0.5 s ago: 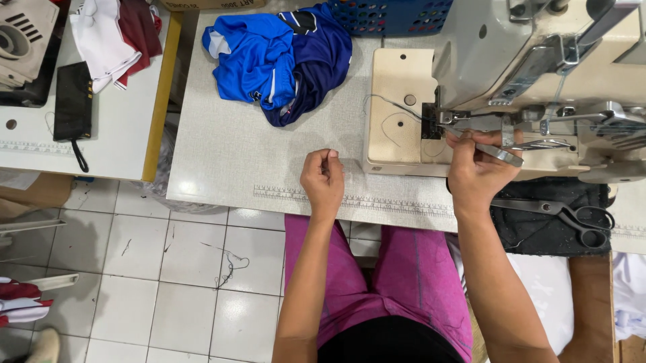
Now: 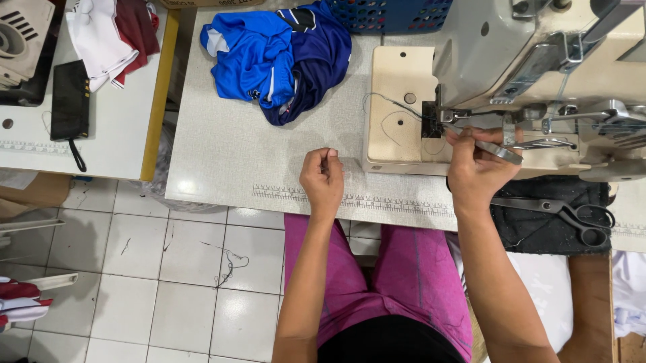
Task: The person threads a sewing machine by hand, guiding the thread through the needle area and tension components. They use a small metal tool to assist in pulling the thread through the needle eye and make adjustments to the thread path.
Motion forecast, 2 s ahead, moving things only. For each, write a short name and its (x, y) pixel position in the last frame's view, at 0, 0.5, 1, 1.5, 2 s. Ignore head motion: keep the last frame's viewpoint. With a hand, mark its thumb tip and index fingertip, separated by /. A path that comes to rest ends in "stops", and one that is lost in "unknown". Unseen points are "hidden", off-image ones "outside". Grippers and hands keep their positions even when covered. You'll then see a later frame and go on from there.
left hand: (329, 152)/(334, 156) (329, 152)/(334, 156) (374, 133)/(376, 126) (430, 119)/(431, 113) (372, 96)/(384, 90)
right hand: (464, 131)/(472, 141) (462, 133)/(471, 141) (464, 131)/(470, 140) (462, 129)/(470, 138) (475, 133)/(489, 135)

